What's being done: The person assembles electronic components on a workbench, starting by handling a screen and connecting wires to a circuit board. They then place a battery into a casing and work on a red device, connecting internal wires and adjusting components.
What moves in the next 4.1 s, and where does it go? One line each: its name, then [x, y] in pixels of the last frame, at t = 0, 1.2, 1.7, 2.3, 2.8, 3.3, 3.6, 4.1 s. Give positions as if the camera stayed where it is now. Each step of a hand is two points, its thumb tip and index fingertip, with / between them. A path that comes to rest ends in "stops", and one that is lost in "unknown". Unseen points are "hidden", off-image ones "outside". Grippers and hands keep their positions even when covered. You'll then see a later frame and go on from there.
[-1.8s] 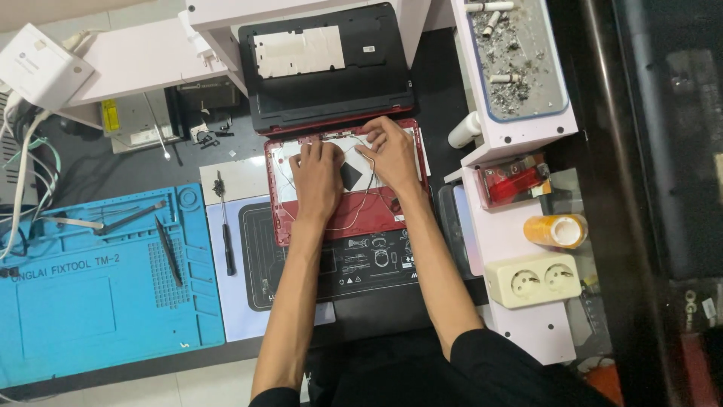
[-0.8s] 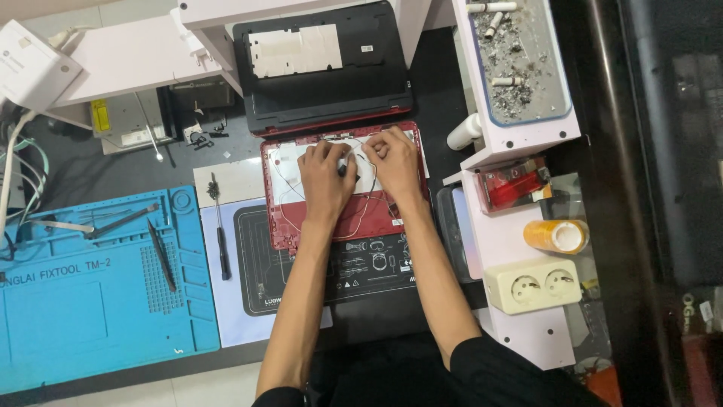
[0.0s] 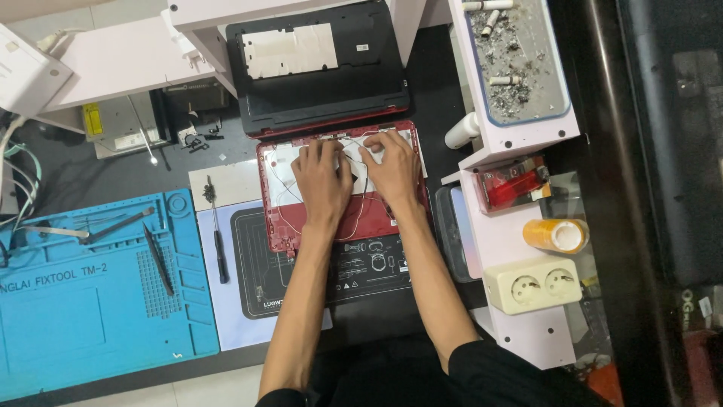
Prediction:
thin white antenna wire: [355, 141] [351, 129] [349, 124] [350, 118] stops
left hand: [342, 156]/[338, 149] [344, 163]/[339, 134] [341, 161]/[326, 127] [344, 163]/[345, 137] [344, 162]/[345, 138] [345, 164]/[348, 136] stops
right hand: [361, 149]/[368, 146] [361, 140]/[365, 139] [362, 141]/[366, 140] [361, 136]/[368, 138] stops

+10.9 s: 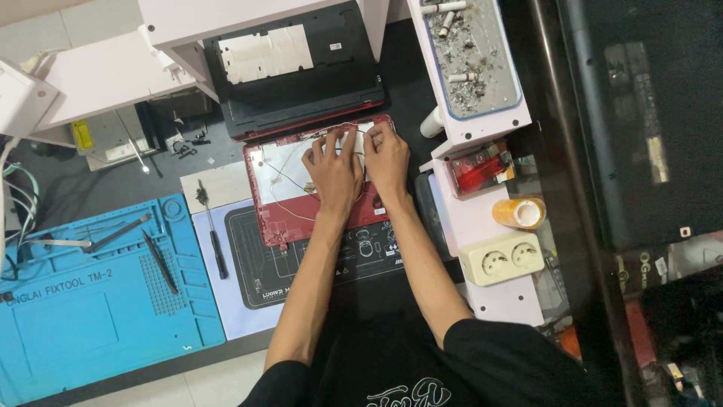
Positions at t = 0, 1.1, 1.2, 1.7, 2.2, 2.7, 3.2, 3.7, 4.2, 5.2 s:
thin white antenna wire: [349, 123] [351, 122] [352, 123] [353, 122] [352, 122] [356, 123] [355, 124] [362, 129] [374, 122] [374, 129]
left hand: [352, 155]/[353, 130] [352, 156]/[355, 129] [351, 156]/[355, 128] [352, 156]/[355, 129] [354, 155]/[359, 127] [353, 158]/[360, 126] [349, 158]/[354, 127] [353, 160]/[354, 128] [370, 155]/[370, 125] [372, 154]/[377, 128]
right hand: [367, 135]/[371, 135] [368, 125]/[376, 125] [369, 124]/[376, 125] [368, 123]/[378, 124] [369, 127]/[376, 130] [380, 140]/[384, 139] [380, 140]/[382, 136] [381, 134]/[387, 133] stops

